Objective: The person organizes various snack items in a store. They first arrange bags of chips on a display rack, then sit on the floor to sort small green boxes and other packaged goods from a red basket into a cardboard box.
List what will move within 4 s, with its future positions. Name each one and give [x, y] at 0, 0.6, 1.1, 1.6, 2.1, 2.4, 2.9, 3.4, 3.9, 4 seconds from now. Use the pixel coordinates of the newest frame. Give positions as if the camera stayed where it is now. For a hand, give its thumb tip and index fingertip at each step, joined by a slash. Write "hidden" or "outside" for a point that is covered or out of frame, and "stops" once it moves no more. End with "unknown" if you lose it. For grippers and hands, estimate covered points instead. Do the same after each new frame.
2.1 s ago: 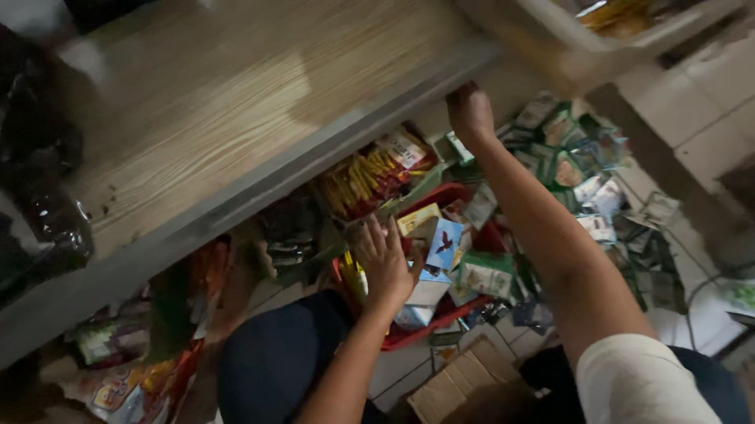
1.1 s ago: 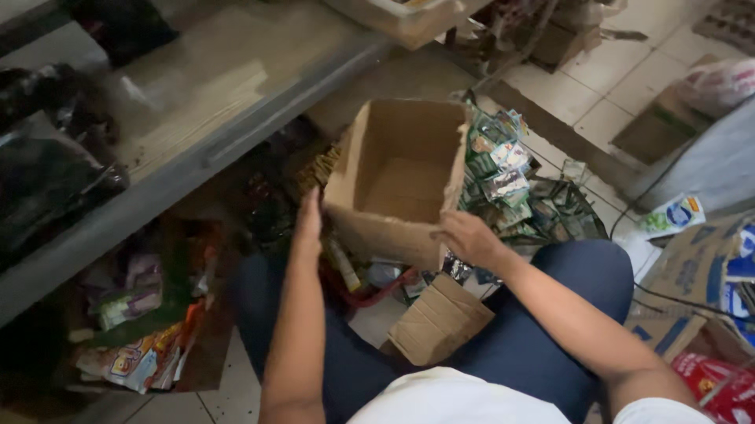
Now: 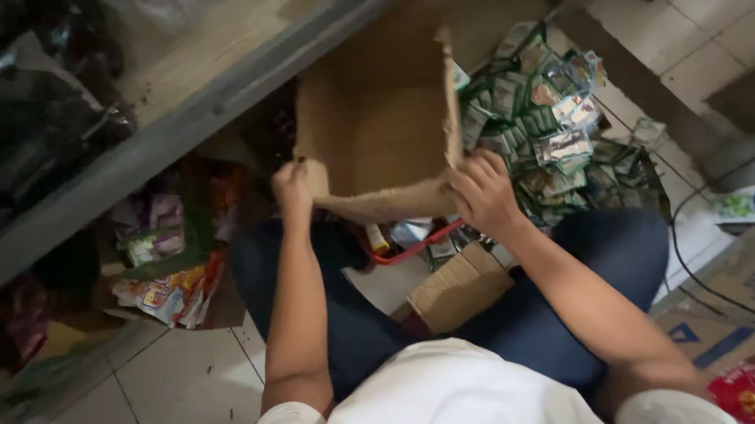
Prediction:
open cardboard box: [377, 124] [351, 123] [357, 125] stops
small stack of green sachets: [468, 191] [468, 191] [469, 190] [459, 196] [488, 165] [498, 187] [464, 169] [513, 121] [389, 175] [392, 178]
left hand: [304, 164]/[308, 171] [303, 160]/[275, 146] [395, 185]/[385, 163] [419, 189]/[411, 169] [444, 174]/[431, 137] [500, 190]/[491, 152] [466, 168]/[462, 157] [450, 172]/[428, 136] [349, 120]/[342, 111] [348, 120]/[341, 114]
right hand: [449, 191]/[449, 175] [472, 172]/[469, 155] [474, 199]/[496, 178] [461, 203]/[478, 188] [506, 159]/[506, 142] [500, 160]/[500, 154] [474, 164]/[479, 129] [504, 152]/[504, 126] [395, 183]/[389, 153] [394, 186]/[390, 159]

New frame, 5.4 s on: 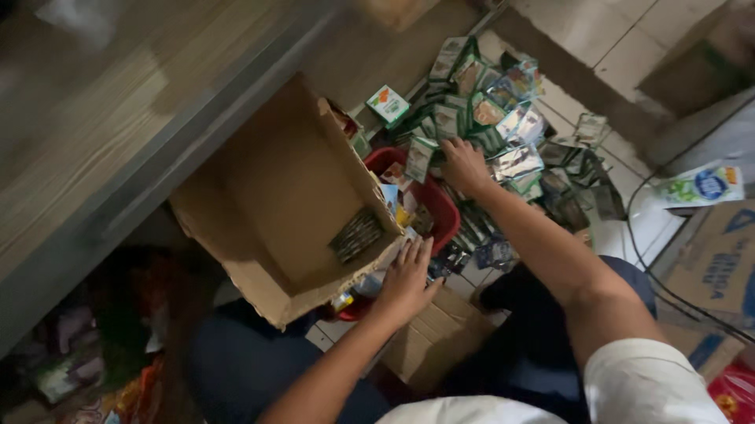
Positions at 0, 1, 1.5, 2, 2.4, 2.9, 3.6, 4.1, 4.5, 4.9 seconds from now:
folded strip of green sachets: [420, 158] [453, 216] [454, 273] [453, 279] [470, 260] [451, 276] [488, 242] [452, 280] [450, 255] [514, 225]
left hand: [440, 279]/[427, 236] [425, 236]/[453, 243] [455, 285]/[457, 262] [445, 296]/[453, 266] [468, 294]/[459, 256] [451, 265]/[450, 252] [474, 293]/[473, 261] [412, 243]/[447, 242] [439, 270]/[423, 238] [439, 262]/[444, 245]
right hand: [441, 169]/[440, 140] [489, 276]/[468, 263] [483, 226]/[483, 230] [477, 237]/[477, 216] [481, 241]/[476, 231] [487, 247]/[474, 226] [500, 228]/[505, 203] [471, 270]/[462, 264] [447, 281]/[442, 245] [485, 252]/[493, 224]

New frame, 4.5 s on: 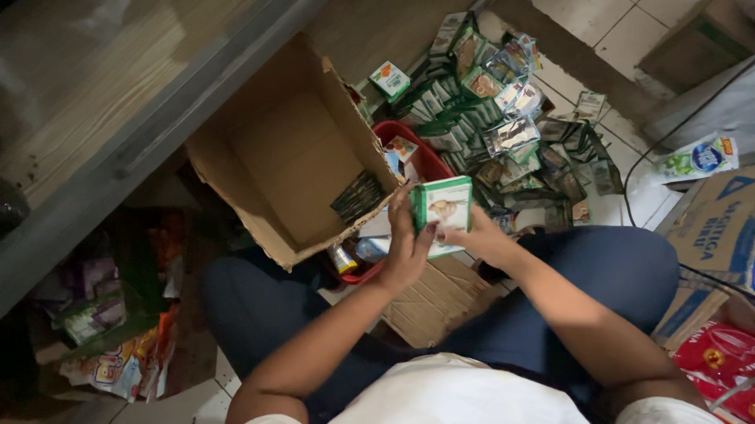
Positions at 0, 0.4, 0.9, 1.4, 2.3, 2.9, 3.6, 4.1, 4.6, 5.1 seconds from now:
folded strip of green sachets: [444, 212] [504, 182] [463, 217] [370, 163] [353, 193] [346, 180] stops
left hand: [432, 221]/[417, 191] [433, 216]/[438, 204] [430, 213]/[439, 196] [322, 168]/[324, 165] [291, 166]/[278, 172] [441, 230]/[438, 192] [437, 238]/[425, 205] [436, 237]/[428, 210] [445, 238]/[437, 209] [437, 238]/[425, 205]
right hand: [441, 238]/[437, 206] [476, 207]/[484, 181] [463, 234]/[475, 186] [371, 187]/[372, 123] [345, 185]/[338, 174] [456, 186]/[445, 169] [445, 151]/[457, 109] [446, 145]/[453, 117] [470, 154]/[468, 144] [441, 162]/[451, 123]

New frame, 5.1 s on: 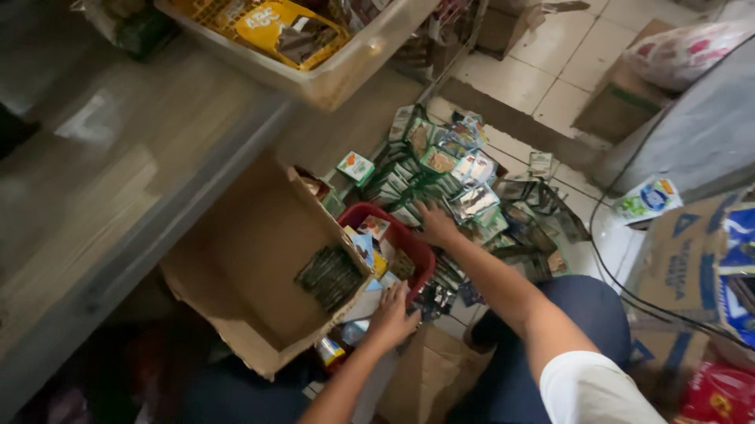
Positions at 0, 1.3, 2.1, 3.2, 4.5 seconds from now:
thick bundle of green sachets: [415, 212] [445, 284] [403, 284] [429, 308] [475, 265]
left hand: [419, 314]/[402, 281] [452, 333]/[418, 272] [407, 302]/[385, 282] [412, 303]/[423, 299] [440, 334]/[431, 301]
right hand: [413, 236]/[416, 200] [455, 285]/[446, 272] [409, 302]/[406, 282] [430, 301]/[415, 276] [476, 279]/[471, 252]

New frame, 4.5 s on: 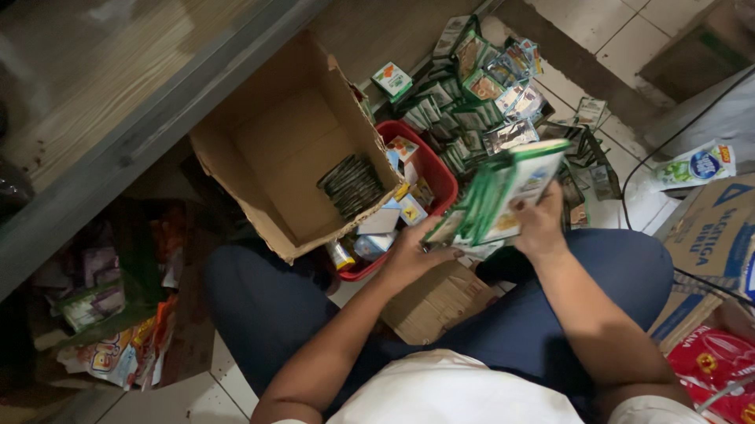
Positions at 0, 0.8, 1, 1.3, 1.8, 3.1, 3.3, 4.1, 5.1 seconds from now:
thick bundle of green sachets: [501, 198] [482, 206] [453, 210] [435, 220] [438, 214] [537, 186] [479, 205] [430, 231] [481, 196]
left hand: [456, 253]/[453, 221] [435, 227]/[435, 215] [422, 219]/[425, 207] [391, 206]/[421, 198] [423, 227]/[417, 199] [427, 218]/[435, 214] [408, 206]/[420, 198] [397, 200]/[408, 189] [428, 224]/[441, 201]
right hand: [507, 203]/[507, 175] [508, 219]/[503, 176] [462, 236]/[466, 193] [444, 257]/[446, 214] [436, 224]/[457, 186] [545, 215]/[540, 177] [489, 217]/[492, 190] [440, 227]/[435, 212] [494, 203]/[488, 185]

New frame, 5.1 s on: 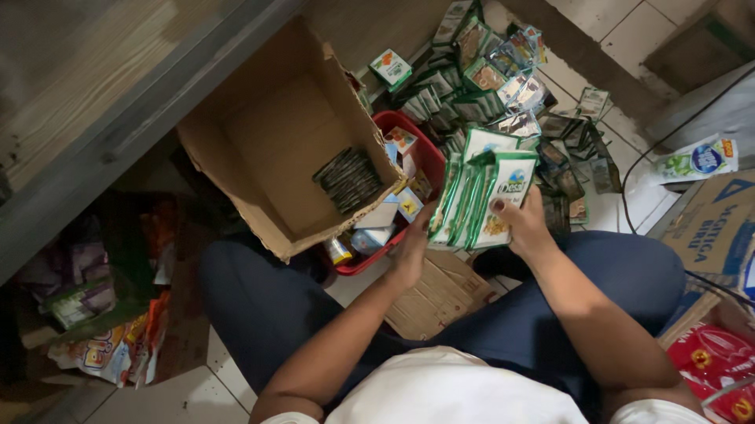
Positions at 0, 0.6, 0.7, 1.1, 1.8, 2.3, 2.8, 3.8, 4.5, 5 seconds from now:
thick bundle of green sachets: [484, 194] [466, 190] [481, 184] [551, 165] [447, 211] [445, 215] [509, 171] [433, 208] [284, 152] [309, 154]
left hand: [429, 222]/[442, 198] [435, 225]/[429, 194] [445, 229]/[440, 198] [455, 237]/[445, 221] [399, 198]/[408, 183] [417, 216]/[418, 182] [429, 218]/[436, 210] [408, 214]/[396, 176] [239, 194]/[221, 166] [240, 194]/[231, 167]
right hand: [497, 203]/[491, 183] [471, 197]/[461, 183] [491, 193]/[481, 174] [574, 171]/[561, 150] [450, 226]/[451, 199] [447, 224]/[448, 196] [529, 176]/[513, 160] [474, 192]/[450, 183] [305, 160]/[270, 107] [325, 171]/[297, 125]

